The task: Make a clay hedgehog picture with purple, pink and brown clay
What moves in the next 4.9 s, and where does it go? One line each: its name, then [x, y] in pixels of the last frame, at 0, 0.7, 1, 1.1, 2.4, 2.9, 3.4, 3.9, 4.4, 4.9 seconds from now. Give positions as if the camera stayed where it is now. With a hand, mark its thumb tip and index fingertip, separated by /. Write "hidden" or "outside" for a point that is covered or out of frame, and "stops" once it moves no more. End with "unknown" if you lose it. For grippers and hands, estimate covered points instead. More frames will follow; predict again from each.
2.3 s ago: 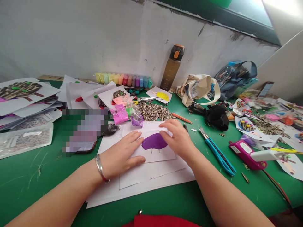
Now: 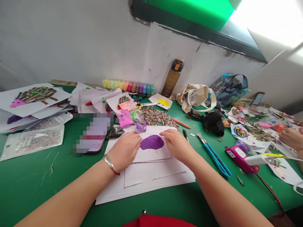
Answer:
left hand: [140, 143]/[144, 144] [133, 145]/[144, 142] stops
right hand: [168, 138]/[158, 136] [156, 152]/[144, 149] [157, 152]/[145, 150] [160, 149]/[147, 146] [159, 153]/[147, 151] [160, 152]/[149, 153] [163, 150]/[151, 151] [146, 161]/[142, 152] [140, 160]/[141, 148] [144, 153]/[142, 142]

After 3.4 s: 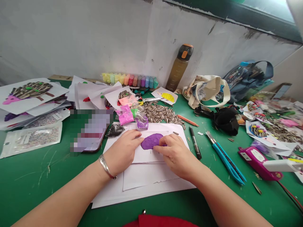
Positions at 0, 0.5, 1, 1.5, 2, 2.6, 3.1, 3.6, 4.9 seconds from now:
small white paper card: [148, 154] [148, 154] [148, 154] [148, 154] [148, 154] [148, 154] [148, 154] [154, 150] [155, 152]
left hand: [133, 144]/[145, 141] [133, 143]/[145, 140] [133, 143]/[144, 142] [133, 144]/[144, 140] [133, 142]/[144, 140] [134, 143]/[144, 140] [133, 142]/[144, 140] [140, 141]/[144, 144] [138, 141]/[145, 138]
right hand: [165, 151]/[153, 151] [146, 163]/[143, 153] [140, 161]/[141, 148] [145, 154]/[142, 141] [142, 158]/[142, 145] [143, 156]/[143, 144] [147, 152]/[145, 140] [173, 133]/[166, 129] [173, 143]/[162, 143]

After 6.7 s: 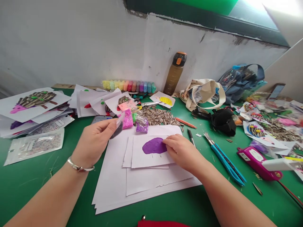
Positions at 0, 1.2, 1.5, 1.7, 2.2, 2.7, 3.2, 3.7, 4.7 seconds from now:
flattened purple clay oval: [155, 146] [145, 151] stops
bag of black clay: [117, 128] hidden hidden hidden hidden hidden hidden hidden [125, 137]
bag of salmon-pink clay: [126, 106] [126, 106] [125, 108] [124, 107] [139, 131] [142, 145] [141, 139] [139, 140] [143, 151]
left hand: [120, 124]/[121, 124] [136, 142]/[139, 142] [136, 142]/[139, 144] [136, 141]/[139, 144] [134, 133]/[128, 118] [145, 143]/[144, 146] [145, 143]/[140, 146] [146, 142]/[146, 139] [148, 147]/[149, 146]
right hand: [168, 145]/[162, 147] [137, 108]/[139, 113] [130, 106]/[135, 107] [132, 103]/[133, 104] [146, 123]/[150, 125] [143, 148]/[141, 146] [141, 145]/[143, 150] [143, 145]/[140, 147] [148, 149]/[150, 153]

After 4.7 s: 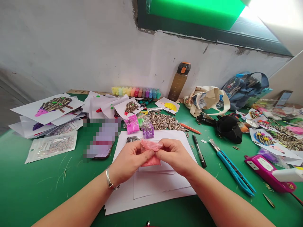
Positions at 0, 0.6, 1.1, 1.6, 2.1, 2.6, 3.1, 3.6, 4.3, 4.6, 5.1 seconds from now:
bag of salmon-pink clay: [151, 154] [150, 153] [149, 157] [153, 158] [153, 160] [152, 159] [152, 161] [154, 157] [154, 163] [153, 159] [152, 165]
left hand: [156, 150]/[157, 150] [156, 148]/[156, 153] [156, 151]/[157, 151] [155, 150]/[158, 149] [156, 153]/[158, 152] [155, 152]/[157, 156] [154, 154]/[158, 156] [156, 155]/[159, 154] [153, 155]/[158, 160] [156, 152]/[159, 155] [156, 154]/[151, 167]
right hand: [156, 153]/[158, 156] [154, 146]/[159, 156] [155, 151]/[155, 154] [159, 153]/[156, 152] [158, 151]/[158, 155] [156, 152]/[155, 152] [159, 154]/[158, 157] [161, 151]/[159, 154] [159, 154]/[158, 158] [159, 152]/[159, 154] [157, 157]/[160, 159]

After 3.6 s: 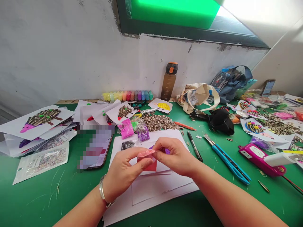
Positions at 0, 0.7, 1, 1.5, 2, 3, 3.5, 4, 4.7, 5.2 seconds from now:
bag of salmon-pink clay: [147, 161] [148, 166] [147, 162] [146, 168] [147, 172] [143, 166] [144, 163] [145, 160] [145, 158] [141, 155]
left hand: [150, 158]/[153, 156] [148, 158]/[153, 162] [150, 155]/[154, 158] [149, 156]/[146, 171] [150, 160]/[147, 174] [149, 149]/[147, 161] [152, 152]/[149, 164] [151, 151]/[146, 161] [148, 150]/[145, 159] [145, 146]/[144, 153]
right hand: [155, 153]/[153, 156] [153, 157]/[152, 160] [153, 154]/[153, 156] [152, 160]/[155, 162] [155, 161]/[147, 162] [152, 154]/[153, 155] [153, 154]/[154, 156] [154, 156]/[154, 156] [154, 155]/[155, 155] [151, 150]/[152, 150]

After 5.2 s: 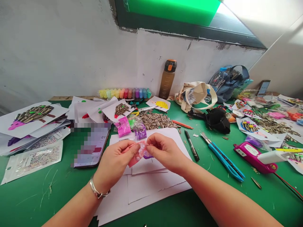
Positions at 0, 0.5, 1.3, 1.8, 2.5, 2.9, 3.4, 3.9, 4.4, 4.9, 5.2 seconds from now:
bag of salmon-pink clay: [137, 153] [129, 144] [124, 130] [124, 130] [124, 130] [122, 130] [121, 132] [121, 131] [124, 131] stops
left hand: [142, 144]/[141, 152] [131, 135]/[131, 144] [130, 139]/[128, 126] [129, 143]/[130, 131] [130, 142]/[130, 131] [128, 140]/[128, 127] [127, 140]/[130, 128] [129, 143]/[135, 138] [130, 142]/[136, 136] [130, 144]/[137, 136] [145, 151]/[147, 143]
right hand: [147, 148]/[149, 149] [158, 130]/[159, 132] [157, 130]/[157, 135] [155, 134]/[153, 133] [156, 131]/[155, 135] [169, 124]/[166, 122] [171, 124]/[169, 120] [166, 129]/[164, 124] [158, 137]/[155, 133] [158, 140]/[157, 141] [157, 143]/[156, 147]

